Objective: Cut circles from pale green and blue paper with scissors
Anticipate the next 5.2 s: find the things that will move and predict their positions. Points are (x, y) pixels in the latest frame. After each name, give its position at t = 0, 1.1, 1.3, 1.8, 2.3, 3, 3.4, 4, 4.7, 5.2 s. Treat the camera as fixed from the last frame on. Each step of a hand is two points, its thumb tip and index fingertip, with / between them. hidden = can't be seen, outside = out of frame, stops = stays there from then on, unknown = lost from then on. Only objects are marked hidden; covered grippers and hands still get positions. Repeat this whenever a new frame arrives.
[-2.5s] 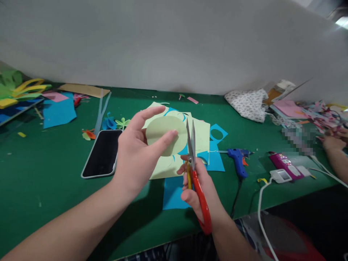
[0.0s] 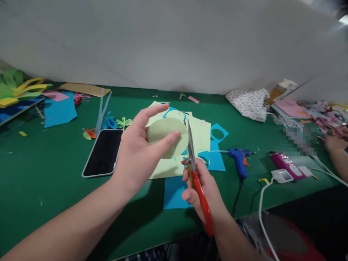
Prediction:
pale green paper circle: (167, 138) (165, 135) (165, 134) (163, 131) (161, 130) (168, 136) (168, 137) (167, 136) (165, 132) (166, 132)
left hand: (179, 134)/(169, 106) (179, 132)/(168, 104) (178, 132)/(166, 105) (175, 129)/(164, 102) (174, 127)/(162, 100) (181, 135)/(173, 108) (180, 135)/(174, 109) (178, 134)/(171, 107) (178, 131)/(167, 103) (179, 132)/(169, 104)
right hand: (181, 195)/(181, 165) (180, 197)/(179, 165) (180, 199)/(180, 165) (170, 195)/(180, 166) (179, 206)/(179, 167) (188, 207)/(181, 162) (187, 203)/(181, 166) (187, 200)/(182, 167) (184, 201)/(182, 167) (187, 205)/(182, 164)

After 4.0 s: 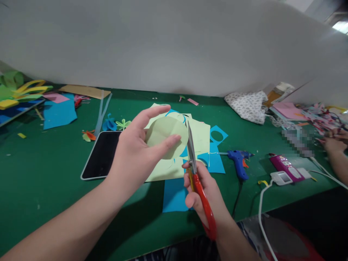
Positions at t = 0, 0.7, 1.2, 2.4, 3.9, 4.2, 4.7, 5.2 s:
pale green paper circle: (167, 138) (165, 134) (166, 135) (169, 139) (166, 133) (165, 133) (161, 130) (164, 132)
left hand: (178, 137)/(171, 110) (178, 133)/(167, 106) (178, 135)/(169, 107) (181, 139)/(173, 112) (179, 134)/(168, 107) (179, 133)/(168, 106) (173, 131)/(163, 104) (177, 133)/(167, 108)
right hand: (186, 203)/(181, 169) (183, 204)/(181, 169) (187, 207)/(181, 166) (191, 205)/(182, 166) (184, 200)/(181, 170) (184, 200)/(181, 169) (180, 204)/(181, 170) (187, 215)/(179, 169)

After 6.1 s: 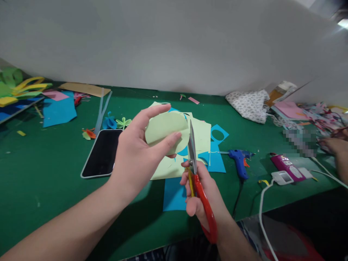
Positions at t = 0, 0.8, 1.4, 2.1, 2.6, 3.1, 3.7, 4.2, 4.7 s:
left hand: (181, 134)/(171, 108) (180, 136)/(172, 110) (183, 135)/(174, 110) (183, 135)/(174, 111) (181, 134)/(172, 109) (181, 134)/(173, 109) (180, 133)/(170, 104) (178, 130)/(165, 102) (178, 132)/(167, 102)
right hand: (190, 213)/(181, 166) (187, 209)/(181, 168) (190, 212)/(183, 167) (187, 205)/(182, 168) (188, 209)/(182, 167) (187, 204)/(182, 168) (186, 203)/(181, 169) stops

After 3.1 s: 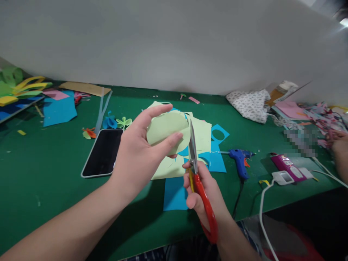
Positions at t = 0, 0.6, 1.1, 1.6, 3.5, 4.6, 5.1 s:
left hand: (182, 133)/(173, 109) (181, 132)/(170, 104) (178, 130)/(165, 101) (179, 131)/(167, 101) (182, 135)/(175, 109) (183, 136)/(174, 107) (182, 133)/(171, 106)

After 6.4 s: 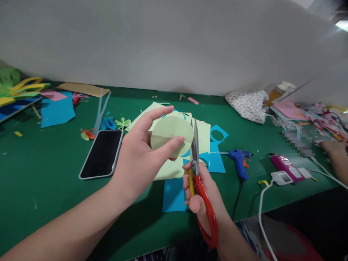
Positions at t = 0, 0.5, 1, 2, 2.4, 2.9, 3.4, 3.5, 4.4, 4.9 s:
pale green paper circle: (172, 138) (171, 135) (170, 133) (167, 128) (165, 128) (170, 134) (169, 133) (169, 133) (167, 129) (163, 128)
left hand: (185, 139)/(175, 110) (185, 138)/(174, 108) (182, 137)/(171, 107) (178, 133)/(166, 103) (177, 134)/(164, 102) (181, 139)/(173, 107) (181, 138)/(172, 106) (181, 137)/(172, 106) (178, 134)/(167, 103) (177, 131)/(164, 101)
right hand: (198, 206)/(184, 169) (194, 207)/(183, 171) (192, 207)/(183, 171) (187, 205)/(183, 172) (190, 210)/(182, 172) (196, 209)/(182, 168) (191, 207)/(182, 170) (191, 208)/(183, 171) (191, 208)/(183, 173) (185, 207)/(181, 174)

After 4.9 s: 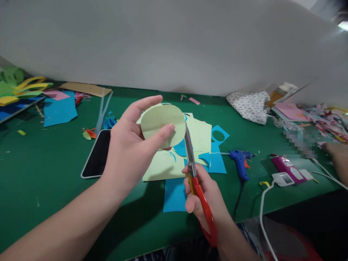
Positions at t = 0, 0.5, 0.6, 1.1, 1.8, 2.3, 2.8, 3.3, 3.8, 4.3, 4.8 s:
pale green paper circle: (163, 126) (166, 134) (168, 136) (166, 133) (166, 134) (165, 133) (166, 134) (165, 133) (162, 130) (164, 133) (165, 133)
left hand: (177, 130)/(165, 100) (180, 133)/(172, 106) (180, 135)/(173, 108) (178, 133)/(169, 106) (179, 135)/(171, 107) (178, 134)/(171, 107) (180, 134)/(172, 107) (179, 133)/(171, 106) (174, 130)/(165, 102) (177, 133)/(168, 105) (178, 132)/(169, 105)
right hand: (184, 206)/(181, 173) (191, 208)/(180, 169) (192, 204)/(180, 169) (192, 211)/(181, 169) (190, 213)/(181, 169) (189, 216)/(181, 169) unknown

